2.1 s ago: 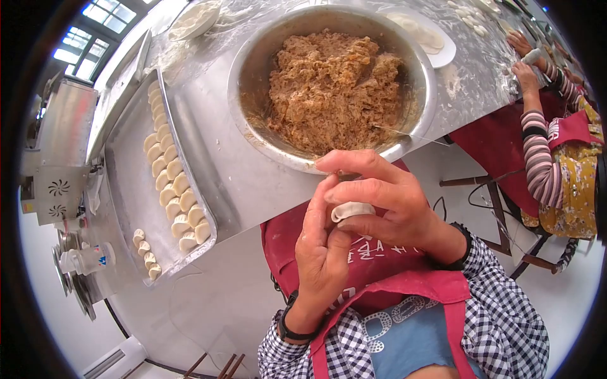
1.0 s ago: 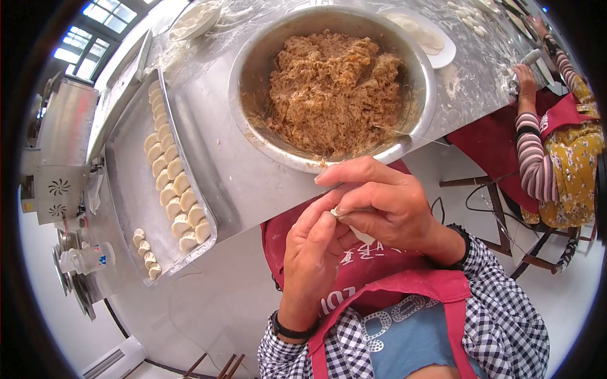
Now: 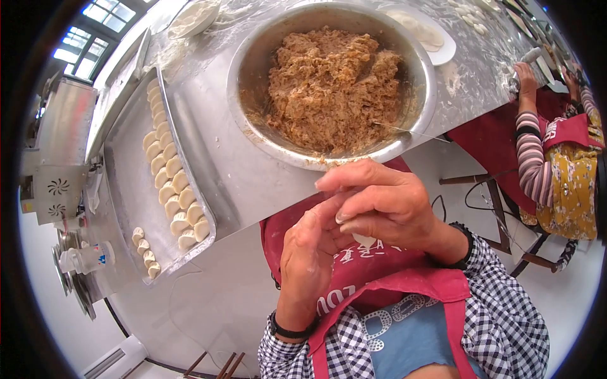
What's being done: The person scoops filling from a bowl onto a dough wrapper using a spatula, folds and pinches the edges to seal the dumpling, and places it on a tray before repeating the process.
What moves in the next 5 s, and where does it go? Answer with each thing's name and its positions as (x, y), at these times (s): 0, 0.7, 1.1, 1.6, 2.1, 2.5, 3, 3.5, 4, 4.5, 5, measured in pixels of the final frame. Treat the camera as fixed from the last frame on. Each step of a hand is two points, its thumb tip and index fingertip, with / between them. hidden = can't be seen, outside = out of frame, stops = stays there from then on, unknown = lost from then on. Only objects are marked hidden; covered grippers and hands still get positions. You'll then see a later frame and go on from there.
folded white dumpling: (358, 232) (367, 241) (366, 239) (354, 219) (347, 224) (346, 219) (345, 218) (338, 222) stops
left hand: (303, 210)/(344, 190) (314, 219)/(356, 194) (312, 218)/(357, 199) (320, 211)/(345, 192) (328, 216)/(350, 189) (321, 212)/(344, 185) (317, 209)/(341, 181) (313, 196)/(335, 164) (313, 192)/(334, 162) (316, 190)/(341, 165) (310, 191)/(339, 169)
right hand: (341, 226)/(347, 213) (349, 240)/(351, 222) (354, 237)/(352, 222) (346, 228)/(343, 220) (349, 226)/(348, 219) (348, 222)/(349, 210) (350, 220)/(353, 208) (345, 223)/(337, 200) (344, 229)/(334, 192) (347, 239)/(335, 196) (348, 238)/(335, 196)

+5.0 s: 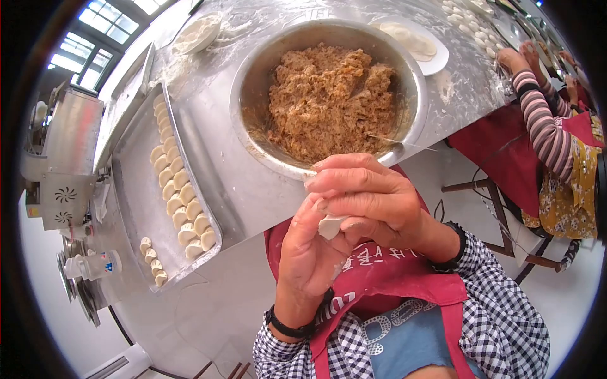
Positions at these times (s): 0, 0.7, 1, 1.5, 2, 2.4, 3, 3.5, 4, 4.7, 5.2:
folded white dumpling: (331, 226) (343, 224) (349, 214) (344, 225) (346, 229) (349, 227) (354, 227) (351, 232) (345, 221) (326, 222) (198, 240)
left hand: (307, 201)/(333, 181) (308, 200)/(351, 185) (309, 200)/(353, 187) (314, 199)/(356, 182) (321, 199)/(356, 179) (326, 201)/(364, 186) (323, 200)/(361, 189) (318, 203)/(361, 190) (297, 200)/(342, 181) (284, 204)/(324, 185) (191, 246)/(193, 218)
right hand: (341, 243)/(328, 205) (346, 234)/(346, 219) (349, 235)/(353, 222) (352, 231)/(352, 221) (352, 229)/(354, 220) (356, 228)/(354, 218) (353, 233)/(349, 219) (359, 236)/(354, 219) (352, 225)/(348, 209) (331, 219)/(321, 197) (303, 241)/(288, 221)

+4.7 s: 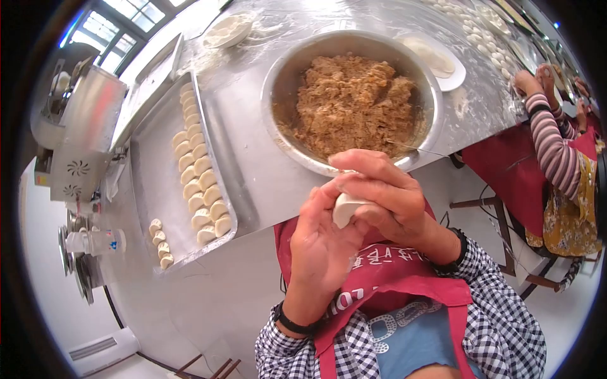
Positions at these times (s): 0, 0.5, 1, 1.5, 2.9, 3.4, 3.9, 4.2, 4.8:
folded white dumpling: (348, 208) (235, 211) (141, 184) (171, 127) hidden hidden hidden hidden hidden
left hand: (310, 190)/(349, 176) (214, 221)/(218, 196) (132, 183)/(134, 173) (164, 123)/(166, 119) (162, 146)/(165, 137) unknown
right hand: (354, 206)/(346, 185) (323, 227)/(314, 204) (324, 231)/(316, 220) (318, 214)/(312, 206) (417, 232)/(409, 225) unknown

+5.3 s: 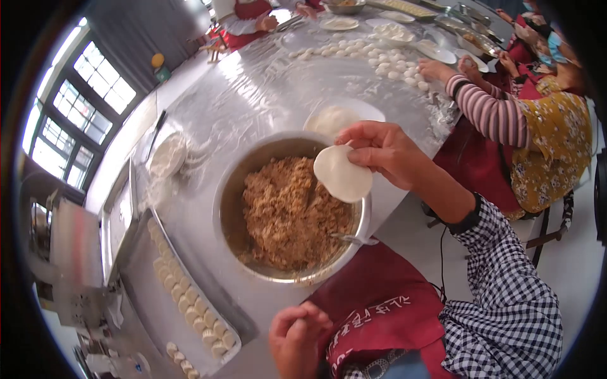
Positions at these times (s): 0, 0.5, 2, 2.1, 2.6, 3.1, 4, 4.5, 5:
round dough wrapper: (342, 173) (310, 291) (307, 298) (309, 297) (326, 295) (307, 293) (312, 304) (309, 306) (307, 304)
flat metal spatula: (354, 239) hidden (332, 232) (342, 244) (316, 241) (316, 241) (338, 223) (346, 220) (343, 228)
left hand: (300, 321)/(302, 308) (301, 292)/(301, 274) (303, 301)/(300, 285) (303, 300)/(298, 283) (332, 299)/(305, 275) (271, 303)/(295, 278) (309, 302)/(309, 289) (303, 305)/(303, 294) (289, 304)/(295, 290)
right hand: (351, 156)/(339, 144) (343, 258)/(330, 247) (348, 237)/(343, 234) (350, 247)/(345, 246) (336, 291)/(330, 275) (326, 298)/(314, 275) (338, 229)/(332, 225) (344, 226)/(338, 221) (345, 227)/(339, 225)

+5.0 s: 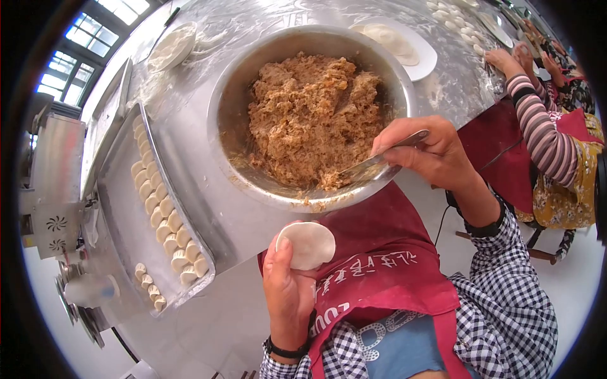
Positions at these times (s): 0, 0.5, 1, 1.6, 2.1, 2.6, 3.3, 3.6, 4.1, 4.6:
round dough wrapper: (306, 244) (249, 237) (335, 201) (348, 242) (326, 245) (319, 237) (318, 236) (317, 237) (319, 238) (324, 243)
flat metal spatula: (381, 156) (384, 146) (385, 145) (383, 143) (374, 153) (367, 145) (369, 223) (416, 153) (405, 129) (368, 214)
left hand: (284, 241)/(293, 223) (246, 245)/(236, 219) (336, 209)/(330, 187) (325, 231)/(340, 211) (304, 235)/(322, 220) (292, 227)/(309, 211) (276, 229)/(314, 213) (276, 229)/(309, 212) (278, 229)/(310, 212) (282, 230)/(321, 215)
right hand: (387, 155)/(381, 150) (392, 142)/(387, 135) (396, 139)/(391, 133) (401, 132)/(394, 128) (383, 146)/(376, 144) (380, 126)/(371, 123) (394, 222)/(387, 213) (469, 128)/(452, 120) (436, 111)/(426, 104) (386, 195)/(378, 186)

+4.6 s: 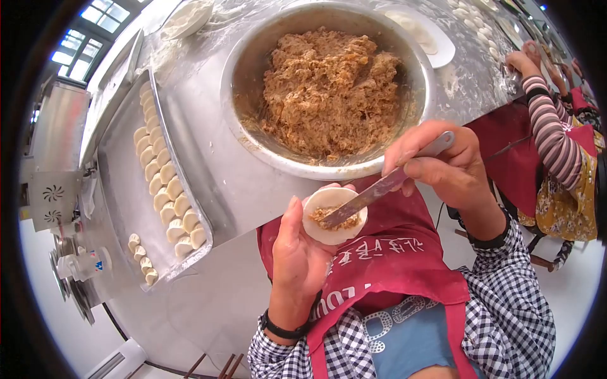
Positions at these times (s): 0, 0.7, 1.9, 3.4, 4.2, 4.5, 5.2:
round dough wrapper: (335, 215) (333, 217) (330, 217) (311, 211) (314, 203) (326, 206) (338, 230)
flat metal spatula: (387, 183) (391, 179) (374, 178) (391, 206) (408, 122) (404, 144) (400, 150)
left hand: (292, 197)/(333, 186) (293, 198)/(327, 187) (290, 201)/(328, 184) (272, 202)/(300, 180) (270, 197)/(297, 173) (285, 196)/(312, 168) (354, 246)/(343, 195)
right hand: (408, 162)/(401, 151) (415, 150)/(411, 144) (403, 154)/(395, 147) (434, 193)/(434, 183) (426, 153)/(435, 141) (409, 167)/(410, 151) (356, 238)/(366, 221)

